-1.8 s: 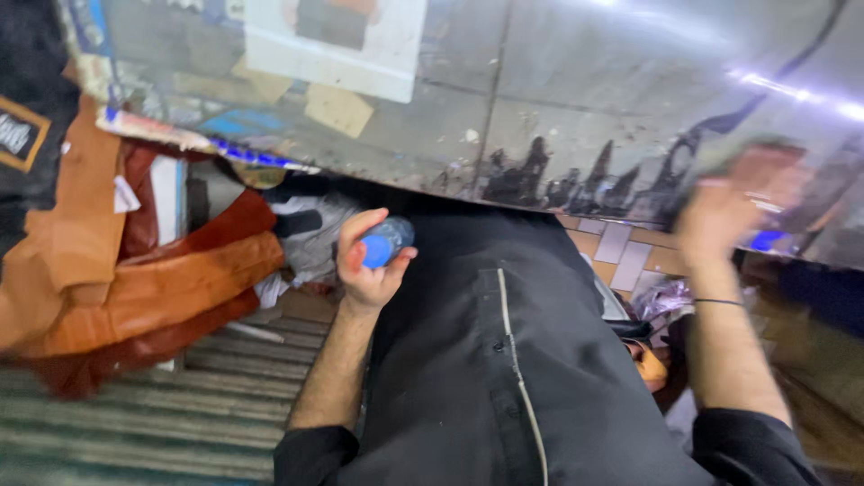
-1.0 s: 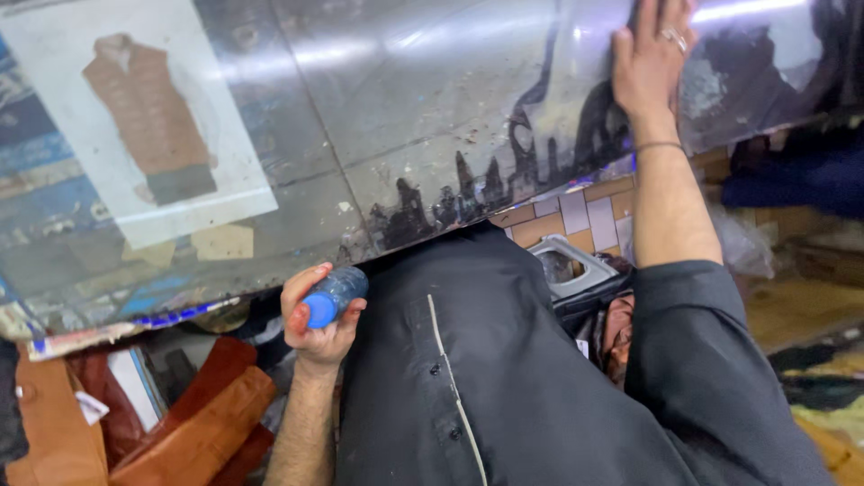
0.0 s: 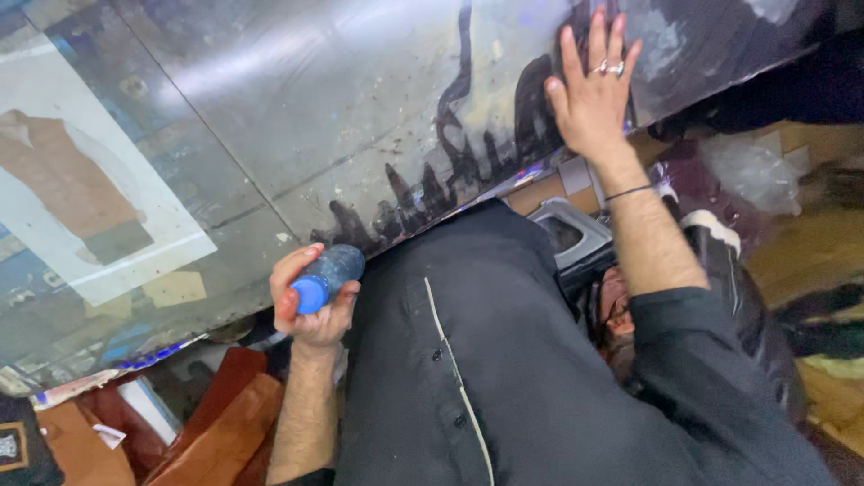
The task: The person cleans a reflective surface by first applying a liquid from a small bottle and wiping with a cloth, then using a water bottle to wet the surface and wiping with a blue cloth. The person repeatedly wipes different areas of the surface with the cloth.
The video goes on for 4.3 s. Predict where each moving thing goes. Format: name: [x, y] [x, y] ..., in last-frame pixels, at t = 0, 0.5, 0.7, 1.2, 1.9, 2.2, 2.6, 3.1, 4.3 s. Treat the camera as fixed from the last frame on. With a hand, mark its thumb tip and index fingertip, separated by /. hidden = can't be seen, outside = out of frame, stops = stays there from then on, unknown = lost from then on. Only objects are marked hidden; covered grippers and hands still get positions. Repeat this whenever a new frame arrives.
clear plastic bottle with blue cap: [325, 277] [363, 253] [369, 244] [383, 240] [417, 169] [443, 144] [470, 125] [500, 109] [475, 103]
dark brown rag: [578, 40] [489, 84] outside outside outside stops
left hand: [360, 285]/[293, 293] [401, 260]/[340, 267] [404, 246]/[341, 260] [413, 234]/[352, 260] [441, 195]/[390, 198] [454, 189]/[418, 168] [479, 175]/[429, 157] [513, 175]/[470, 87] [536, 104]/outside
right hand: [545, 89]/[563, 36] [498, 122]/[479, 88] outside outside outside [449, 181]/[435, 172] [462, 165]/[465, 132] [497, 148]/[495, 104] outside

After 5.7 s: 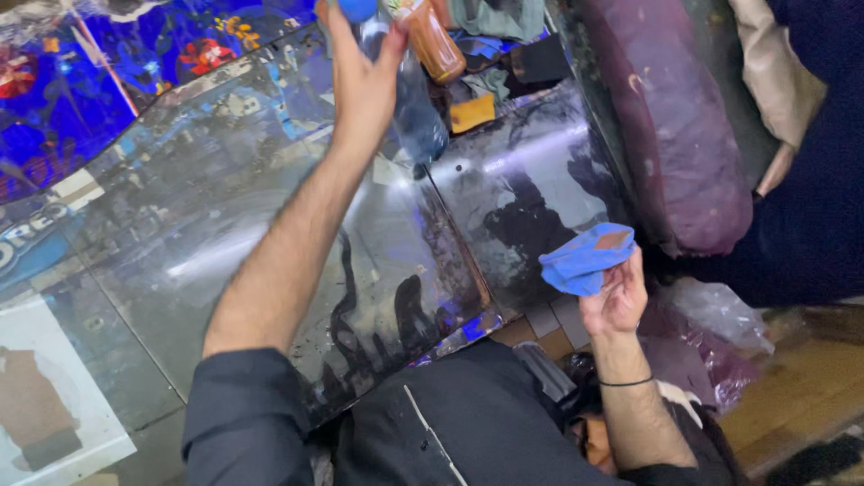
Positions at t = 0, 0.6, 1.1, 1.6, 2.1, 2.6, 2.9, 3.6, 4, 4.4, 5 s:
clear plastic bottle with blue cap: [402, 88] [457, 88] [503, 88] hidden hidden hidden hidden hidden hidden hidden hidden
blue cloth with brown stain: [587, 259] [553, 329] [564, 306] [549, 287] [506, 297] [507, 308] [499, 306] [524, 310] [541, 302] [526, 266] [542, 218]
right hand: [634, 250]/[619, 238] [597, 333]/[586, 311] [606, 312]/[591, 289] [596, 298]/[584, 272] [564, 280]/[552, 275] [563, 290]/[559, 261] [592, 302]/[583, 287] [549, 331]/[561, 310] [571, 269]/[568, 270] [568, 250]/[568, 235] [503, 227]/[524, 189]

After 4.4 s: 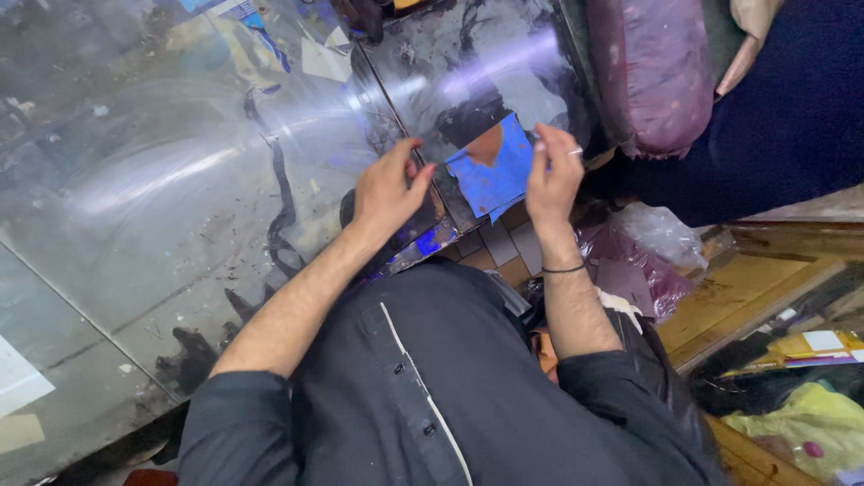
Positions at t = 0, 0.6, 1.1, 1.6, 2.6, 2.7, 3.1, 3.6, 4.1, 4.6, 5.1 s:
blue cloth with brown stain: [493, 167] [505, 112] [523, 31] [561, 146] [507, 173] [557, 141] [443, 186] [425, 71] [417, 59] [377, 92] [435, 205]
left hand: [428, 171]/[416, 147] [70, 421]/[25, 437] [61, 407]/[8, 429] [58, 396]/[13, 407] [49, 415]/[1, 428] [51, 417]/[3, 428] [39, 408]/outside [48, 412]/[4, 426] [44, 418]/[5, 435] [60, 421]/[18, 439] [64, 425]/[21, 440]
right hand: [536, 143]/[536, 126] [466, 125]/[488, 78] [489, 33]/outside [536, 143]/[574, 116] [494, 181]/[505, 144] [531, 144]/[550, 108] [428, 203]/[430, 166] [405, 90]/[411, 47] [393, 72]/[406, 22] [349, 114]/[355, 58] [415, 237]/[415, 186]

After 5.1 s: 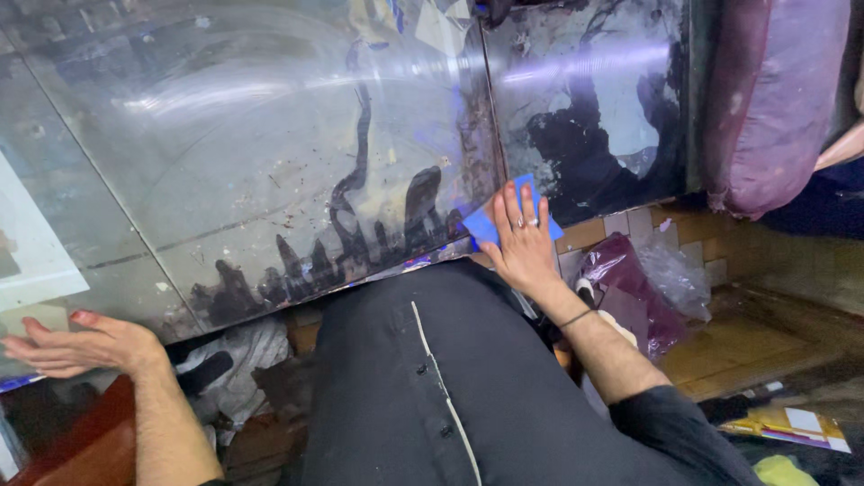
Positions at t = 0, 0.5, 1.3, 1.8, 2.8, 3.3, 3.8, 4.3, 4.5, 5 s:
blue cloth with brown stain: [513, 217] [511, 87] [647, 194] [564, 213] [507, 131] [522, 80] [535, 66] [521, 63] [527, 69] [539, 59]
left hand: [77, 321]/[23, 322] [77, 325]/[25, 327] [71, 308]/[20, 317] [66, 307]/[16, 321] [82, 312]/[23, 317] [81, 311]/[28, 318] [79, 313]/[34, 314] [95, 310]/[57, 312] [102, 308]/[64, 315] [104, 309]/[65, 317]
right hand: [482, 241]/[500, 192] [474, 109]/[494, 51] [617, 199]/[651, 163] [549, 224]/[567, 185] [495, 145]/[506, 96] [492, 84]/[519, 31] [497, 79]/[518, 34] [502, 61]/[526, 46] [516, 34]/[530, 32] [522, 56]/[526, 29]

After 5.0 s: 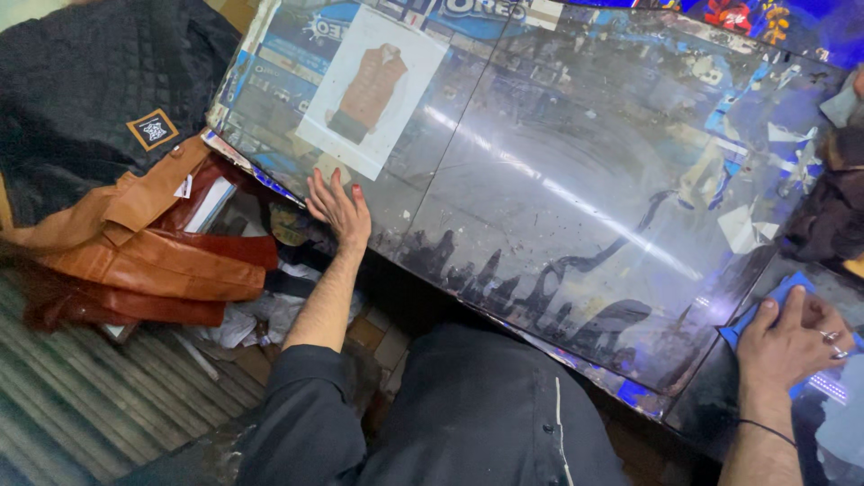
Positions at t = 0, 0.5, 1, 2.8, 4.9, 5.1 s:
blue cloth with brown stain: [780, 331] [772, 318] [775, 308] [756, 280] [765, 277] [765, 279]
right hand: [767, 317]/[788, 305] [772, 307]/[791, 308] [768, 295]/[797, 293] [781, 252]/[790, 251] [776, 260]/[791, 256] [769, 265]/[796, 254]

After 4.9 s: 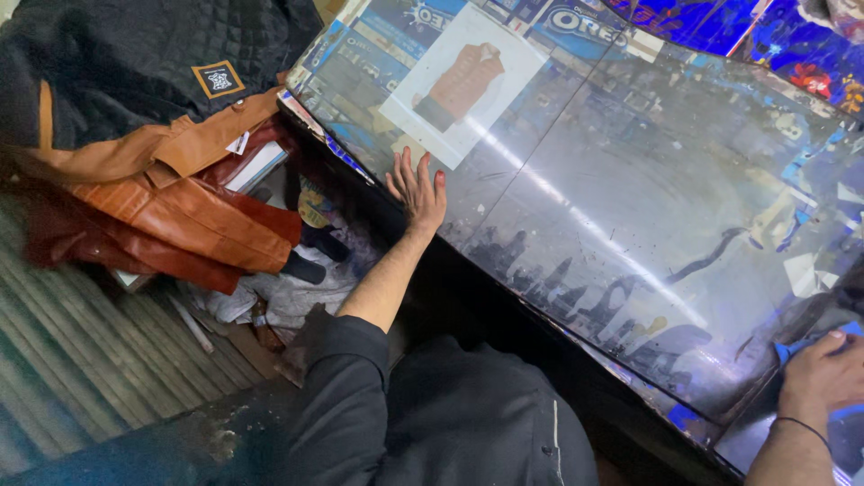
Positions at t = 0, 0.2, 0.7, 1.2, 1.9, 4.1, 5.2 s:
blue cloth with brown stain: [817, 350] [818, 351] [826, 368] [757, 414] [755, 434] [682, 466] [705, 455]
left hand: [441, 173]/[426, 153] [441, 171]/[426, 151] [439, 163]/[425, 144] [431, 136]/[418, 112] [414, 132]/[393, 112] [407, 140]/[381, 118] [435, 119]/[404, 89]
right hand: [835, 335]/[848, 335] [826, 338]/[853, 335] [803, 348]/[854, 349] [725, 385]/[779, 387] [712, 400]/[773, 399] [623, 441]/[691, 437] [642, 438]/[702, 421]

